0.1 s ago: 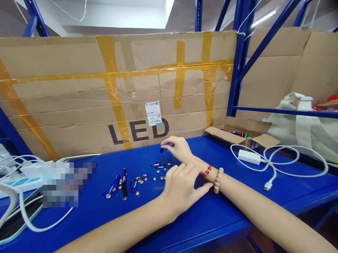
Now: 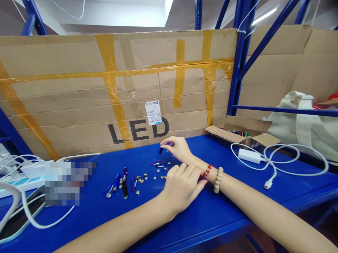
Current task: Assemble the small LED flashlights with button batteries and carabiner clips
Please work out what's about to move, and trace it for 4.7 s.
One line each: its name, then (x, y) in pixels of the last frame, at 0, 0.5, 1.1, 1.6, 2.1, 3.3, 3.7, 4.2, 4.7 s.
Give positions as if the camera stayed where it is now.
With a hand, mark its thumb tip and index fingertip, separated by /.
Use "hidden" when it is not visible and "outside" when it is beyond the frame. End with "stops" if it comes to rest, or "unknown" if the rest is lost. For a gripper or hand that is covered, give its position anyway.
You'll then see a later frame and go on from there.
blue-purple flashlight body: (161, 150) hidden hidden hidden (163, 158) (137, 176) (133, 179) (139, 172) (145, 173)
left hand: (206, 179)/(200, 175) (202, 162)/(200, 163) (223, 166)/(214, 167) (218, 184)/(213, 171) (207, 173)/(216, 171) (144, 170)/(146, 180) (144, 171)/(139, 182) (141, 171)/(144, 174) (145, 174)/(152, 172)
right hand: (161, 145)/(160, 145) (168, 144)/(163, 146) (165, 146)/(162, 149) (162, 151)/(159, 154) (162, 153)/(159, 156) (140, 169)/(140, 168) (146, 174)/(147, 174) (146, 166)/(147, 167) (147, 167)/(148, 170)

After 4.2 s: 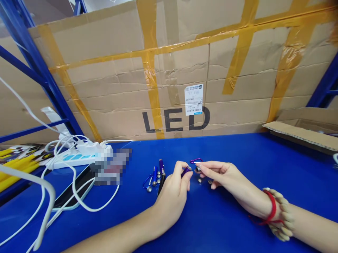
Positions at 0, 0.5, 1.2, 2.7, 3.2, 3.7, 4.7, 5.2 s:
blue-purple flashlight body: (185, 171) (193, 175) (191, 175) (192, 176) (197, 181) (198, 186) (195, 179) (192, 177)
left hand: (189, 171)/(192, 175) (194, 177)/(202, 175) (194, 176)/(199, 171) (195, 176)/(202, 175) (198, 182)/(208, 182) (196, 185)/(205, 187) (196, 179)/(206, 176) (194, 179)/(203, 173)
right hand: (198, 167)/(193, 166) (200, 169)/(200, 172) (207, 170)/(207, 171) (207, 173)/(200, 173) (205, 182)/(206, 183) (205, 186)/(211, 196) (199, 176)/(208, 184) (202, 174)/(203, 174)

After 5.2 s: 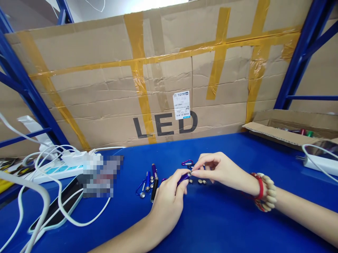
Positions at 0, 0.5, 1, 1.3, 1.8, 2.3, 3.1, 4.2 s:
blue-purple flashlight body: (183, 179) (184, 179) (184, 179) (185, 180) (186, 180) (187, 186) (185, 182) (185, 180)
left hand: (185, 179)/(193, 173) (185, 180)/(193, 175) (186, 180)/(195, 173) (185, 182)/(195, 174) (185, 182)/(195, 176) (187, 188)/(193, 187) (185, 184)/(195, 182) (185, 181)/(193, 178)
right hand: (191, 174)/(192, 174) (191, 178)/(192, 175) (191, 175)/(193, 175) (191, 177)/(193, 177) (190, 177)/(194, 177) (190, 185)/(196, 185) (188, 180)/(200, 186) (194, 177)/(191, 176)

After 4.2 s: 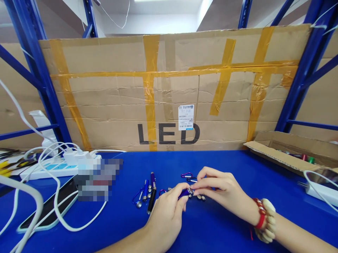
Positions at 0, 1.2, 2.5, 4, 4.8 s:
blue-purple flashlight body: (184, 193) (187, 199) (188, 197) (186, 200) (185, 203)
silver button battery: (191, 191) (192, 198) (193, 194) (192, 198) (193, 200)
left hand: (185, 194)/(192, 192) (185, 200)/(194, 204) (186, 199)/(197, 199) (189, 199)/(194, 210) (187, 201)/(196, 209)
right hand: (194, 191)/(190, 189) (190, 200)/(194, 200) (191, 197)/(198, 200) (200, 195)/(194, 200) (190, 197)/(193, 201)

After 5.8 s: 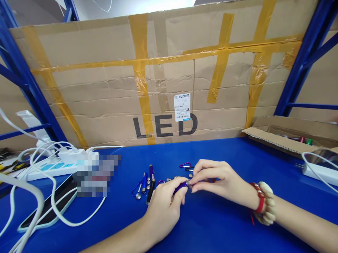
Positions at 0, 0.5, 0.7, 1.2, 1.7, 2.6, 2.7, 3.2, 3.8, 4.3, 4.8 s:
blue-purple flashlight body: (181, 187) (185, 193) (184, 194) (183, 192) (181, 187) (179, 184) (179, 184) (180, 187) (182, 190) stops
silver button battery: (189, 183) (194, 192) (192, 192) hidden hidden (187, 180) (188, 181) (189, 184) (191, 187) stops
left hand: (185, 185)/(192, 191) (185, 194)/(189, 200) (185, 194)/(187, 200) (184, 192)/(192, 199) (185, 187)/(190, 192) (183, 182)/(189, 181) (184, 182)/(190, 182) (185, 186)/(191, 185) (187, 189)/(194, 193) (187, 192)/(192, 195) (186, 191)/(190, 194)
right hand: (193, 187)/(190, 185) (191, 197)/(194, 193) (189, 195)/(193, 193) (186, 187)/(195, 197) (185, 181)/(195, 189) (193, 181)/(189, 179) (193, 181)/(189, 179) (194, 182)/(190, 182) (193, 185)/(191, 187) (193, 189)/(193, 191) (191, 188)/(194, 190)

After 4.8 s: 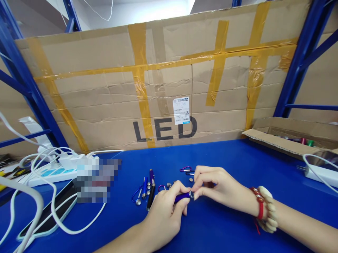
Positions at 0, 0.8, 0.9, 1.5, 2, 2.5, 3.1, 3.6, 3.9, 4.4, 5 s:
blue-purple flashlight body: (183, 197) (183, 195) (182, 195) (182, 196) (182, 195) (180, 193) (178, 193) (176, 181) stops
silver button battery: (192, 194) (191, 192) (191, 192) (191, 192) (190, 192) (189, 187) (188, 186) (180, 175) (179, 176) (178, 176) (175, 175)
purple carabiner with flashlight cap: (185, 169) (185, 169) (185, 169) (185, 169) (185, 169) (185, 169) (185, 169) (185, 169) (186, 171) (188, 175) (190, 178)
left hand: (187, 196)/(191, 200) (187, 195)/(191, 200) (187, 195)/(192, 198) (187, 197)/(191, 200) (187, 196)/(192, 195) (186, 194)/(185, 193) (187, 190)/(185, 192) (178, 175)/(182, 188) (180, 175)/(182, 191) (179, 175)/(181, 192) (182, 179)/(178, 189)
right hand: (191, 193)/(195, 195) (189, 192)/(193, 194) (189, 192)/(193, 193) (188, 192)/(194, 194) (189, 195)/(193, 194) (189, 190)/(190, 187) (188, 186)/(190, 186) (193, 175)/(189, 168) (191, 179)/(187, 173) (191, 183)/(192, 180) (196, 183)/(195, 183)

